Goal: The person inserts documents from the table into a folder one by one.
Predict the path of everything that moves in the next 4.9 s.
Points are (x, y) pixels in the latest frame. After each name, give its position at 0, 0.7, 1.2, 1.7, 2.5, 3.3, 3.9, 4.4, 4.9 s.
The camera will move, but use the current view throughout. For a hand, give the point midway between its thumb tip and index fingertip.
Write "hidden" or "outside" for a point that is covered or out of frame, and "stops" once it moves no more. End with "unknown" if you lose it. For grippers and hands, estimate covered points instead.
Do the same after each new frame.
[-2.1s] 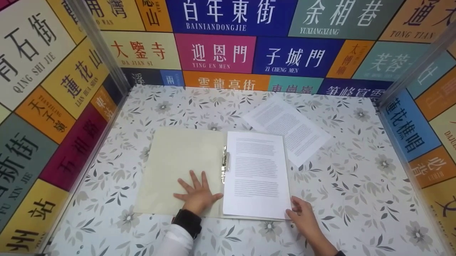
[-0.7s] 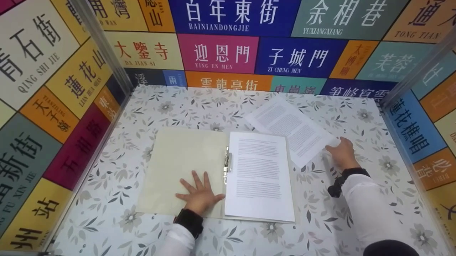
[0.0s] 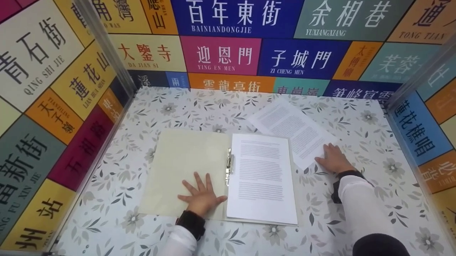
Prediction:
printed white paper sheet: (293, 133) (299, 139) (298, 143) (297, 143) (297, 149) (301, 152) (316, 143) (328, 136) (307, 148)
right hand: (326, 149) (330, 159) (334, 154) (337, 150) (341, 152) (346, 152) unknown

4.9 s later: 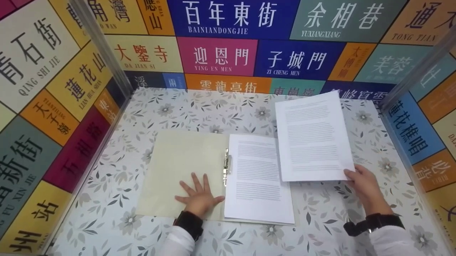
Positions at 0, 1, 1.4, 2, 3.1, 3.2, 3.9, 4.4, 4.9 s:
printed white paper sheet: (303, 147) (263, 171) (258, 176) stops

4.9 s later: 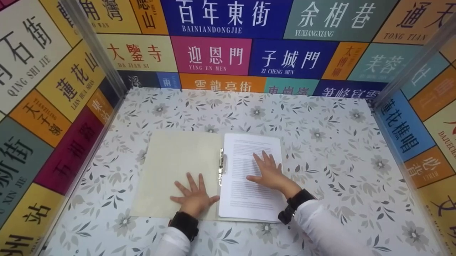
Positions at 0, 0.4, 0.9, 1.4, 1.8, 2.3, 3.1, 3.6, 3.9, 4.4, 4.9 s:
right hand: (255, 162) (240, 168) (237, 171) stops

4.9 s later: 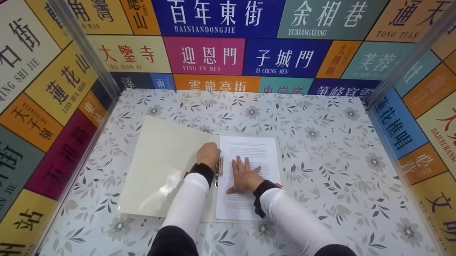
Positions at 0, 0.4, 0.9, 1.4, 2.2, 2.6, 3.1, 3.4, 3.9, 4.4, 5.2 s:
left hand: (221, 148) (221, 147) (221, 153) (221, 162) (220, 168) (221, 169) (220, 169) (221, 168) (219, 164) (216, 168) (216, 169)

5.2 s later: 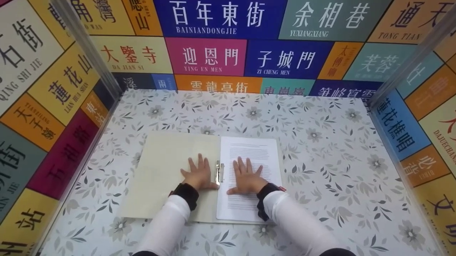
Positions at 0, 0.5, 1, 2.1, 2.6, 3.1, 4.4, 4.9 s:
beige folder with metal clip: (209, 178) (208, 177) (208, 178) (208, 177) (208, 175) (208, 176) (213, 174) (222, 174)
left hand: (217, 170) (216, 170) (217, 170) (218, 171) (194, 168) (148, 160) (161, 159) (189, 152)

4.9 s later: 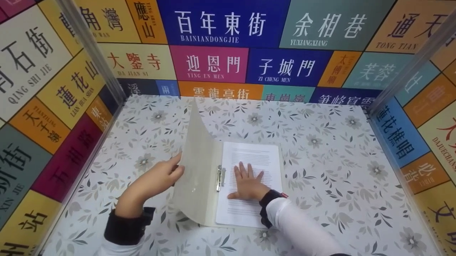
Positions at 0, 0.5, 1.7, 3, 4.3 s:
beige folder with metal clip: (223, 178) (232, 180) (243, 174) (246, 183) (247, 184)
left hand: (191, 155) (212, 153) (226, 168) (241, 179) (247, 200)
right hand: (236, 177) (240, 148) (266, 161) (260, 196) (259, 205)

